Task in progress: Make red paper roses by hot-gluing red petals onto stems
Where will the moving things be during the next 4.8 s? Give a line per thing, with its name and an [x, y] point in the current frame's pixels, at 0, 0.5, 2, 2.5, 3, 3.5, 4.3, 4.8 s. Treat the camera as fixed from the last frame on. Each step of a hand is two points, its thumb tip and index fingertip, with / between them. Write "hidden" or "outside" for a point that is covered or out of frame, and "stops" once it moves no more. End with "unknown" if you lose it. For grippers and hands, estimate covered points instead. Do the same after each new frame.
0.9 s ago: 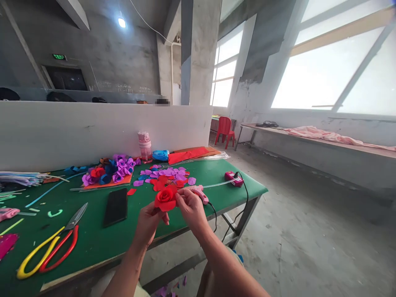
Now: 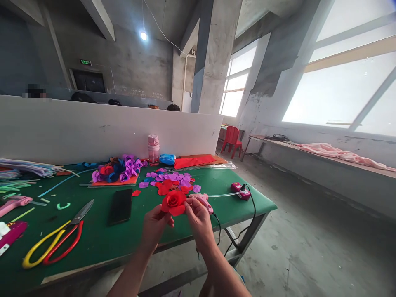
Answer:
left hand: [172, 211]/[171, 216] [174, 210]/[173, 216] [178, 211]/[176, 214] [178, 211]/[175, 214] [177, 211]/[176, 211] [177, 212]/[177, 215] [180, 210]/[181, 207] [183, 210]/[183, 207]
right hand: [184, 201]/[183, 207] [183, 204]/[176, 207] [182, 208]/[175, 212] [182, 211]/[177, 212] [181, 208]/[176, 202] [176, 211]/[177, 202] [180, 208]/[178, 203] [181, 211]/[181, 201]

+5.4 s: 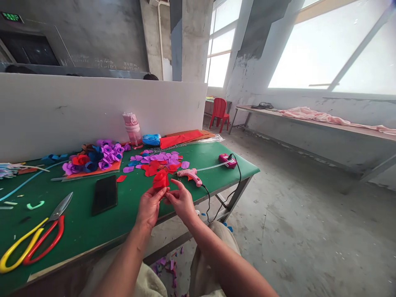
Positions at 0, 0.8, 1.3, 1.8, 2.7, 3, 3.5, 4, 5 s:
red paper rose on stem: [161, 180] [151, 177] [145, 177] [145, 178] [146, 176] [146, 176] [145, 176] [146, 178] [148, 178]
pink hot glue gun: [191, 174] [189, 173] [182, 177] [174, 176] [171, 176] [173, 176] [172, 176] [170, 178] [165, 184]
left hand: [167, 188]/[165, 185] [158, 186]/[157, 183] [151, 185]/[150, 183] [151, 184]/[151, 182] [152, 184]/[152, 182] [152, 185]/[152, 182] [152, 185]/[151, 182] [153, 186]/[152, 183] [156, 188]/[155, 185]
right hand: [167, 194]/[169, 180] [193, 179]/[194, 176] [182, 178]/[179, 182] [174, 184]/[175, 190] [173, 186]/[172, 186] stops

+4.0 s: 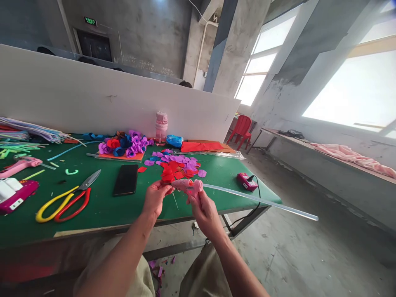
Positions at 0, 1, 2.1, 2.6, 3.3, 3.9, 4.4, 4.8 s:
pink hot glue gun: [193, 181] [187, 185] [193, 185] [197, 185] [199, 184] [212, 182] [213, 183] [214, 185]

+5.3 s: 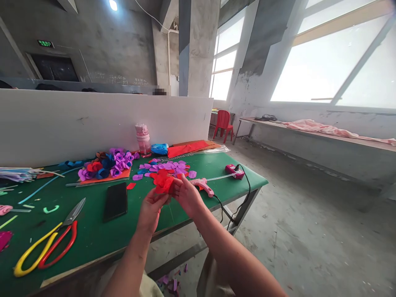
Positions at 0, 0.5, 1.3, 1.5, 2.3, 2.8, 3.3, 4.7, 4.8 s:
red paper rose on stem: [163, 182] [162, 182] [160, 184] [160, 184] [158, 183] [163, 184] [170, 186] [166, 188] [167, 188]
right hand: [181, 171]/[168, 178] [180, 182]/[169, 186] [173, 191]/[165, 187] [170, 193]/[163, 187] [166, 198]/[162, 189] [167, 196]/[167, 190] [171, 195]/[171, 190] [170, 199]/[170, 200] [170, 199]/[170, 200]

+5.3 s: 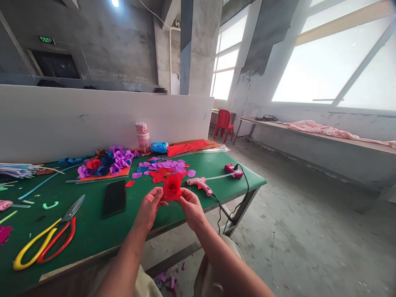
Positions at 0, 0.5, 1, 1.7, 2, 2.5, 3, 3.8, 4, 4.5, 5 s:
red paper rose on stem: [172, 188] [204, 209] [199, 233] [183, 232] [181, 235] [182, 230] [188, 230] [192, 243] [190, 241] [191, 242] [191, 244]
left hand: [164, 190]/[168, 190] [193, 209]/[193, 212] [189, 242]/[191, 239] [191, 253]/[193, 243] [189, 251]/[192, 246] [192, 249]/[191, 246] [197, 251]/[198, 248] [178, 247]/[183, 247] [179, 247]/[184, 246] [187, 249]/[189, 252] [188, 249]/[192, 250]
right hand: [176, 195]/[174, 193] [204, 225]/[201, 222] [202, 259]/[199, 254] [191, 261]/[187, 254] [191, 262]/[186, 260] [186, 245]/[181, 240] [188, 245]/[186, 247] [214, 245]/[208, 245] [213, 245]/[209, 252] [220, 241]/[213, 246] [219, 252]/[218, 253]

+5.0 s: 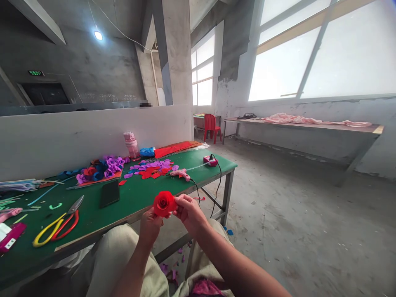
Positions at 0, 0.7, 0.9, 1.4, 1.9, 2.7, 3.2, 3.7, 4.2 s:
right hand: [176, 198]/[179, 203] [177, 197]/[177, 199] [175, 197]/[173, 200] [170, 201]/[173, 205] [172, 199]/[171, 204] [167, 208]/[175, 211] [169, 208]/[176, 211] [170, 205]/[174, 208] [174, 212]/[176, 216]

